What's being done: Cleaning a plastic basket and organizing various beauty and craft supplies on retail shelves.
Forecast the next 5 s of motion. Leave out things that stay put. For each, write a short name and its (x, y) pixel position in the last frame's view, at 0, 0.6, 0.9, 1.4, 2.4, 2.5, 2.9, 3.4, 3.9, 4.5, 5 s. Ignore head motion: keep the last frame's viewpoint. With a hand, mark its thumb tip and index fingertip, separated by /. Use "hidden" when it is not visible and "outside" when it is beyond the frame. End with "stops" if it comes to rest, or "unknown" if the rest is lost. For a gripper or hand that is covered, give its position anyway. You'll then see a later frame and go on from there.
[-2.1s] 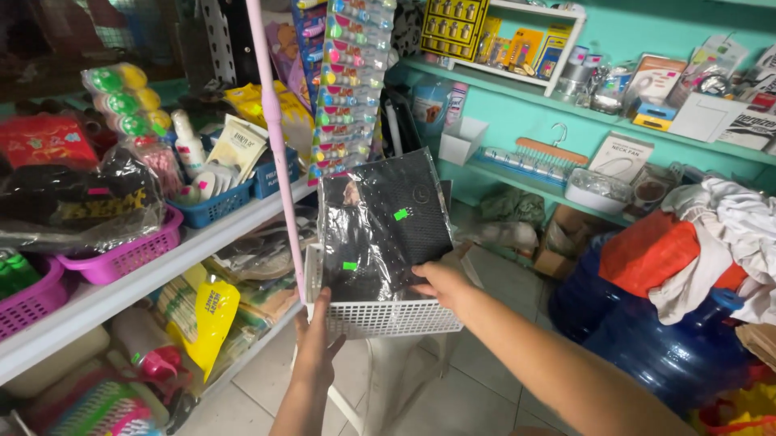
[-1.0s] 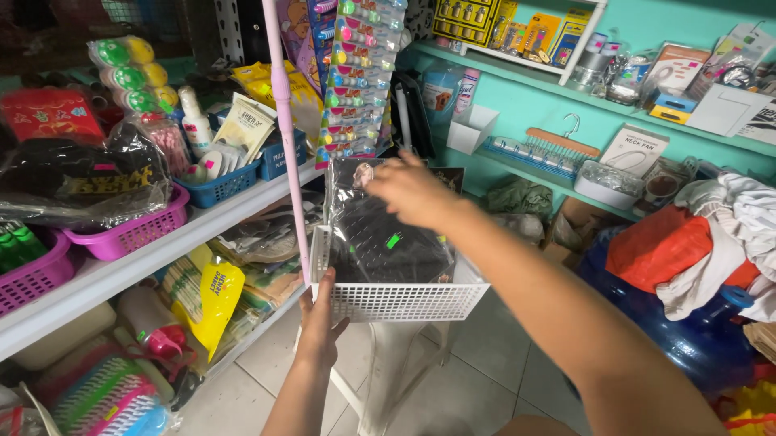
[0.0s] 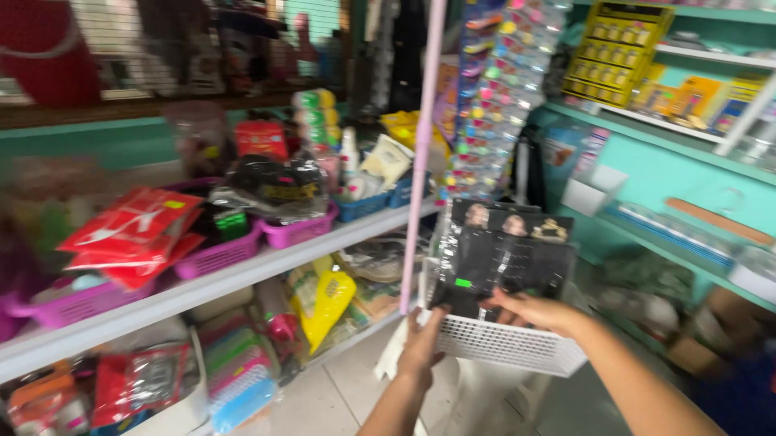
white perforated plastic basket: (503, 337) (494, 333) (546, 336) (537, 334) (497, 332) (489, 334) (498, 337) (498, 340) (495, 337) (507, 334) (524, 325)
black sweat belt packet: (273, 188) (273, 188) (277, 196) (275, 191) (504, 242) (480, 262) (478, 274) (483, 277) (482, 275) (495, 268) (495, 268)
left hand: (443, 310)/(419, 308) (449, 302)/(418, 307) (443, 311)/(422, 306) (467, 344)/(441, 336) (443, 300)/(415, 304) (443, 303)/(414, 306) (443, 306)/(414, 309) (444, 310)/(415, 309) (447, 308)/(416, 311) (448, 302)/(418, 305) (443, 325)/(413, 324)
right hand: (496, 292)/(482, 308) (386, 234)/(393, 242) (309, 209)/(340, 222) (315, 207)/(323, 171) (560, 297)/(555, 253) (517, 318)/(521, 267) (493, 307)/(508, 318) (468, 302)/(462, 310) (475, 295)/(473, 331) (420, 297)/(405, 275) (137, 207)/(172, 164)

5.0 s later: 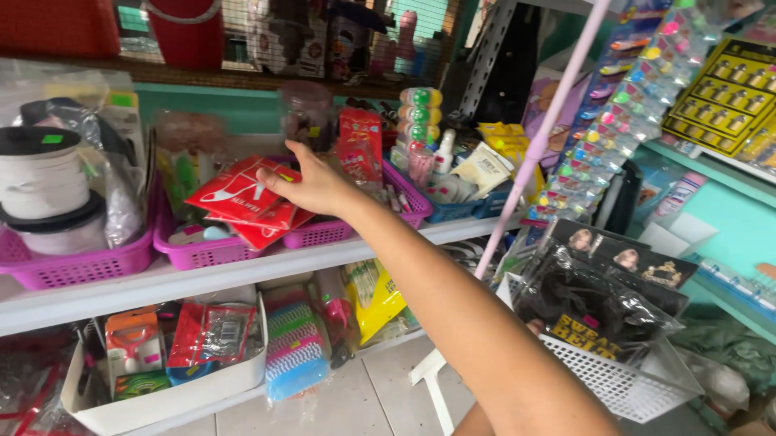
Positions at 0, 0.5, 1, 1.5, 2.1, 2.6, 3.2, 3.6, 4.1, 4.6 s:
white perforated plastic basket: (612, 375) (624, 376) (591, 375) (587, 379) (577, 381) (580, 384) (583, 378) (630, 378) (613, 379) (597, 380)
black sweat belt packet: (590, 312) (590, 312) (590, 312) (590, 312) (590, 312) (567, 304) (587, 303) stops
red stocking packet: (242, 189) (268, 156) (496, 203) (585, 309) (561, 336) stops
red stocking packets: (261, 216) (261, 216) (261, 216) (261, 216) (261, 216) (261, 216) (261, 216) (255, 200) (325, 150) (518, 353)
left hand: (517, 354)/(478, 344) (526, 352)/(479, 344) (545, 331)/(495, 326) (538, 336)/(493, 329) (532, 338)/(489, 331) (527, 341)/(489, 332) (527, 335)/(483, 326) (515, 332)/(474, 326) (528, 333)/(486, 328) (505, 327)/(490, 320)
right hand: (260, 177)/(291, 140) (280, 172)/(299, 117) (527, 199)/(532, 155) (605, 310)/(605, 281) (634, 324)/(655, 312) (598, 341)/(597, 337) (629, 273)/(630, 256) (290, 269)/(255, 178) (366, 175)/(343, 145) outside/(516, 377)

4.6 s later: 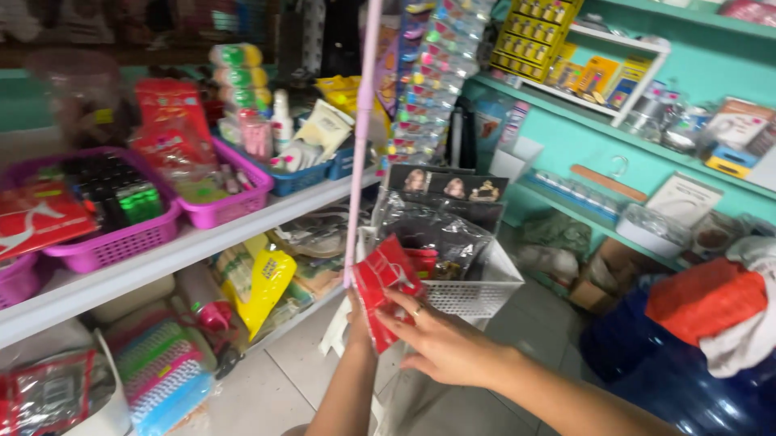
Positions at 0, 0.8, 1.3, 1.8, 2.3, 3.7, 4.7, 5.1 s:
white perforated plastic basket: (461, 288) (456, 299) (443, 291) (440, 294) (440, 292) (430, 292) stops
red stocking packets: (387, 288) (419, 274) (486, 240) (471, 262) (472, 266) (530, 254) (481, 264) (487, 269)
left hand: (382, 269)/(371, 267) (385, 273)/(360, 279) (389, 274)/(362, 279) (389, 274)/(361, 280) (387, 274)/(358, 280) (384, 276)/(349, 280) (382, 277)/(359, 280) (370, 275)/(343, 276)
right hand: (409, 355)/(383, 309) (426, 281)/(425, 231) (488, 239)/(504, 195) (480, 271)/(474, 235) (480, 268)/(479, 226) (552, 245)/(569, 219) (474, 272)/(480, 247) (484, 284)/(502, 260)

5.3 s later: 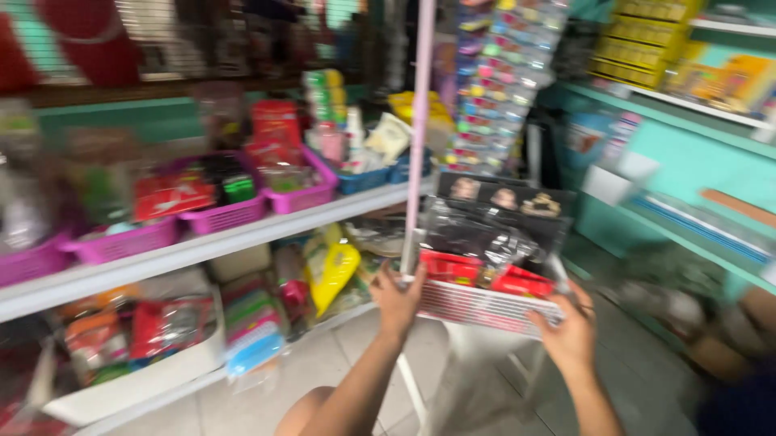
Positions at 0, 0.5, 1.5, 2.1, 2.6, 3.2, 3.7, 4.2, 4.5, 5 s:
white perforated plastic basket: (485, 303) (480, 299) (475, 301) (469, 307) (474, 303) (478, 301) (478, 301) (480, 301) (477, 301) (464, 305)
red stocking packet: (172, 194) (139, 212) (240, 135) (491, 270) (503, 245) (516, 241) (516, 274) stops
left hand: (423, 271)/(385, 259) (184, 172)/(147, 152) (222, 160)/(219, 143) (463, 279)/(463, 260) (474, 256)/(470, 243) (495, 250)/(488, 244) (491, 272)/(490, 254) (475, 271)/(480, 269) (432, 264)/(422, 236) (376, 282)/(376, 270)
right hand: (526, 313)/(545, 299) (525, 313)/(543, 302) (523, 311)/(544, 299) (521, 313)/(541, 302) (521, 311)/(545, 300) (526, 314)/(544, 279) (525, 311)/(547, 294) (526, 314)/(548, 289) (530, 318)/(553, 285) (531, 319)/(553, 311)

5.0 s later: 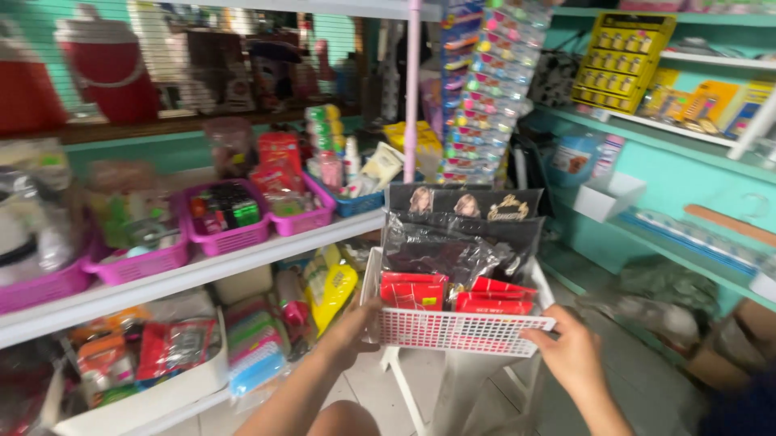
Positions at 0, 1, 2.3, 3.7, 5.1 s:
white perforated plastic basket: (458, 320) (187, 103) (133, 165) (153, 165) (129, 180)
left hand: (376, 300)/(376, 289) (81, 54)/(107, 69) (30, 151)/(29, 154) (93, 142)/(80, 133) (182, 163)/(183, 166)
right hand: (522, 332)/(542, 324) (262, 109)/(265, 106) (205, 155)/(195, 147) (214, 157)/(211, 157) (354, 197)/(349, 191)

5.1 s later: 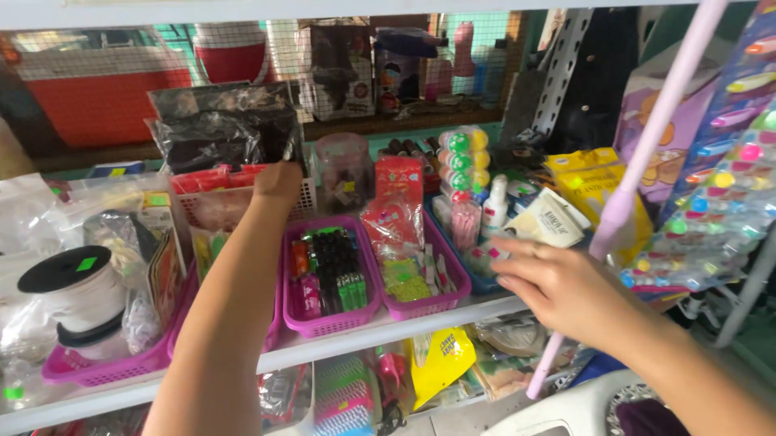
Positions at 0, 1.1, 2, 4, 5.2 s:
left hand: (291, 177)/(292, 179) (438, 278)/(408, 266) unknown
right hand: (508, 284)/(498, 270) (677, 432)/(662, 412) unknown

